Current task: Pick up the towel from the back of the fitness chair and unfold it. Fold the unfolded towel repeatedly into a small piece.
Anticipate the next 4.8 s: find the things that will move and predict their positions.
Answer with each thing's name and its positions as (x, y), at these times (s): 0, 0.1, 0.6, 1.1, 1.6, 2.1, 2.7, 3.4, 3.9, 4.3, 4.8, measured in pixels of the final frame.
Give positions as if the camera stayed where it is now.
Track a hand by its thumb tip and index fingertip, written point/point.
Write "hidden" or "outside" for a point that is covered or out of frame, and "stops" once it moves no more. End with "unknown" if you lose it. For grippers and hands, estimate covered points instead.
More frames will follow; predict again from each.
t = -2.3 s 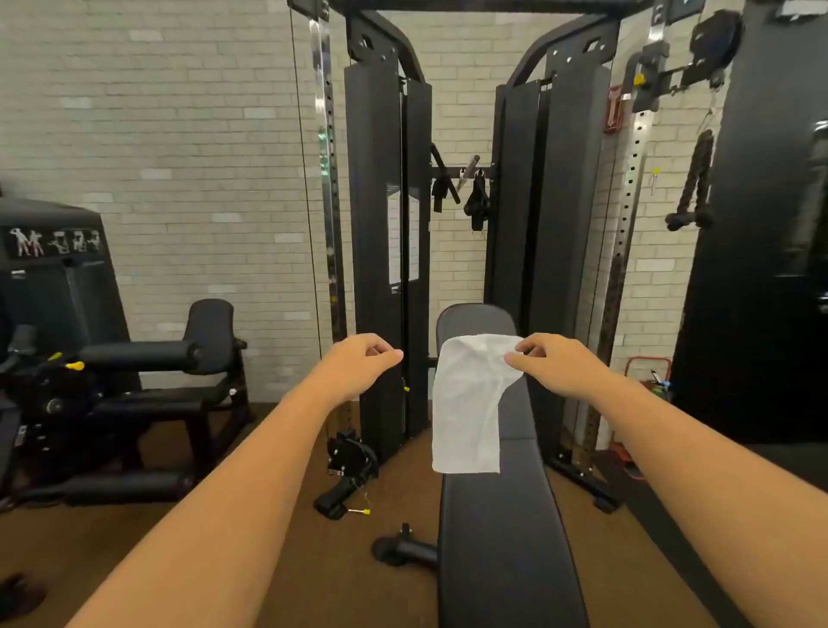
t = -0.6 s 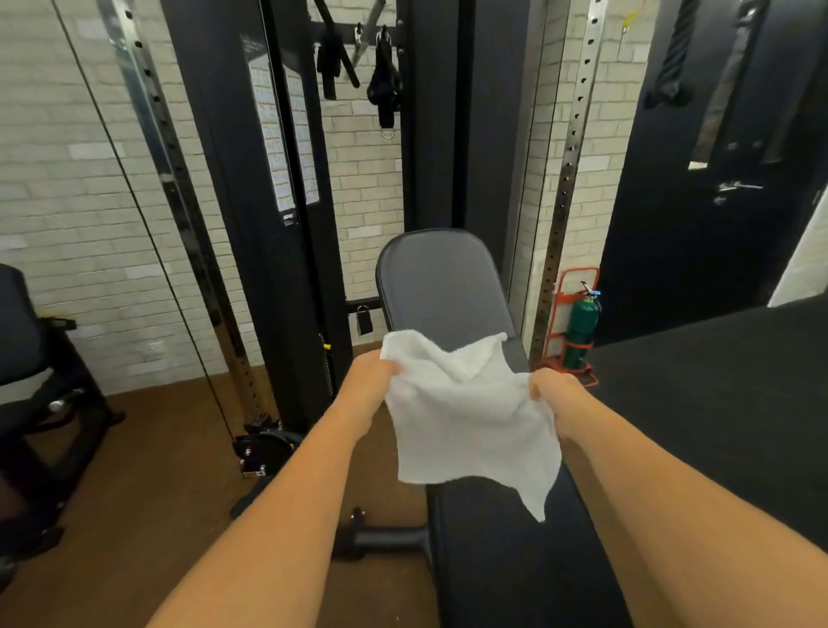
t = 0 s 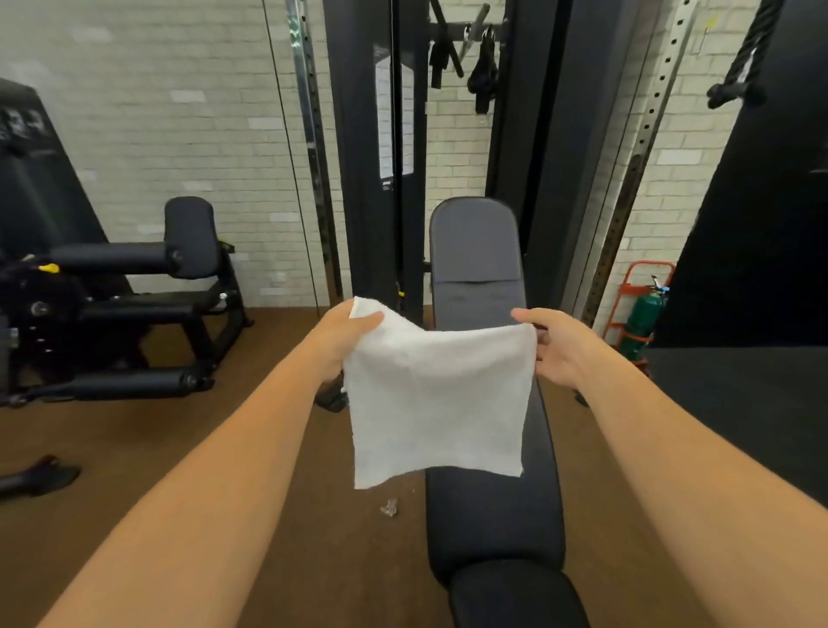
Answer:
white towel: (437, 399) (439, 399) (383, 411) (380, 386) (371, 376) (363, 383) (355, 364) (323, 369) (308, 286) (311, 268) (288, 259)
left hand: (391, 309)/(373, 307) (387, 313)/(364, 301) (310, 275)/(315, 279) (322, 301)/(312, 320) (294, 275)/(291, 266) (271, 295)/(321, 293) (353, 247)/(366, 218) (325, 267)/(339, 234) (318, 147)/(324, 160) (271, 113)/(275, 125) (260, 115)/(264, 123)
right hand: (509, 323)/(509, 317) (509, 317)/(507, 313) (476, 345)/(466, 324) (467, 287)/(473, 289) (446, 281)/(430, 261) (428, 289)/(385, 288) (368, 263)/(358, 220) (347, 252)/(351, 253) (357, 295)/(355, 264) (358, 249)/(355, 218) (328, 293)/(300, 271)

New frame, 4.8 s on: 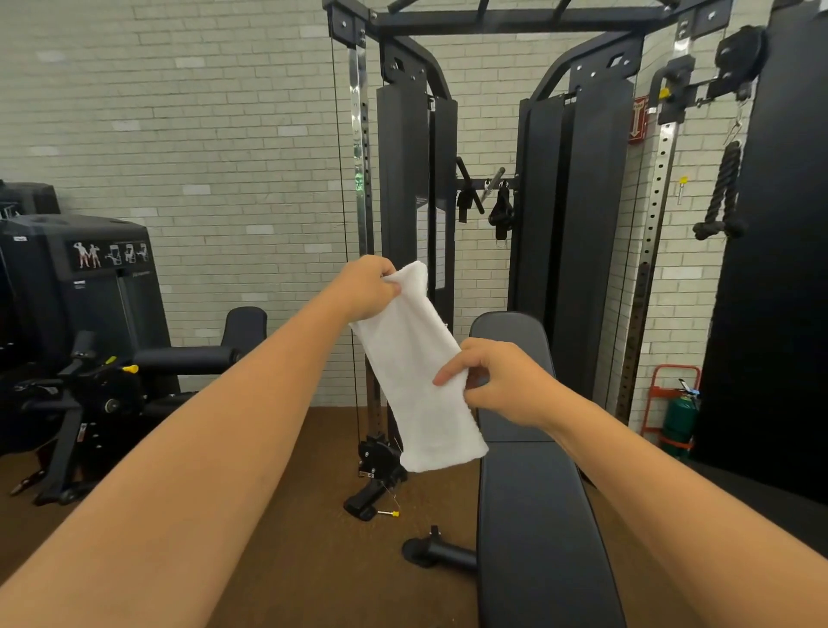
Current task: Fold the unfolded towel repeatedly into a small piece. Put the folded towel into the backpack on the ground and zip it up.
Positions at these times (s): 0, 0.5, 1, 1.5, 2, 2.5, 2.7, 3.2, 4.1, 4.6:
white towel: (417, 372) (429, 356) (435, 356) (439, 357) (456, 366) (480, 423) (485, 460) outside outside outside
left hand: (401, 283)/(401, 287) (421, 309)/(418, 321) (449, 314)/(446, 313) (437, 328)/(426, 310) (452, 339)/(435, 334) (482, 393)/(468, 387) (485, 429)/(473, 420) (491, 614)/(479, 601) outside outside
right hand: (448, 395)/(431, 380) (450, 310)/(454, 327) (459, 301)/(475, 326) (455, 341)/(471, 330) (467, 339)/(479, 330) (480, 403)/(487, 392) (480, 444)/(488, 427) outside/(494, 612) outside outside

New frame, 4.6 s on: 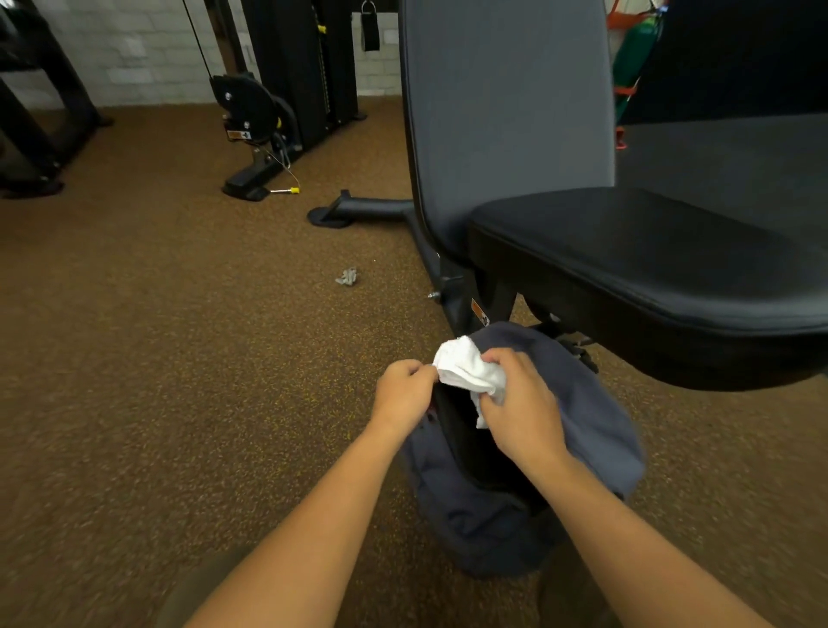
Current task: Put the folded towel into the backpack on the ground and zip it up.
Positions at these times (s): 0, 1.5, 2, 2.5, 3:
dark blue backpack: (517, 456) (526, 447) (529, 444) (529, 440) (518, 437)
left hand: (433, 374)/(435, 386) (454, 368)/(459, 377) (474, 363)/(483, 373) (482, 354)/(484, 359) (445, 339)/(456, 351)
right hand: (480, 393)/(482, 357) (551, 457)/(536, 430) (483, 354)/(475, 352) (486, 350)/(477, 347) (463, 327)/(455, 322)

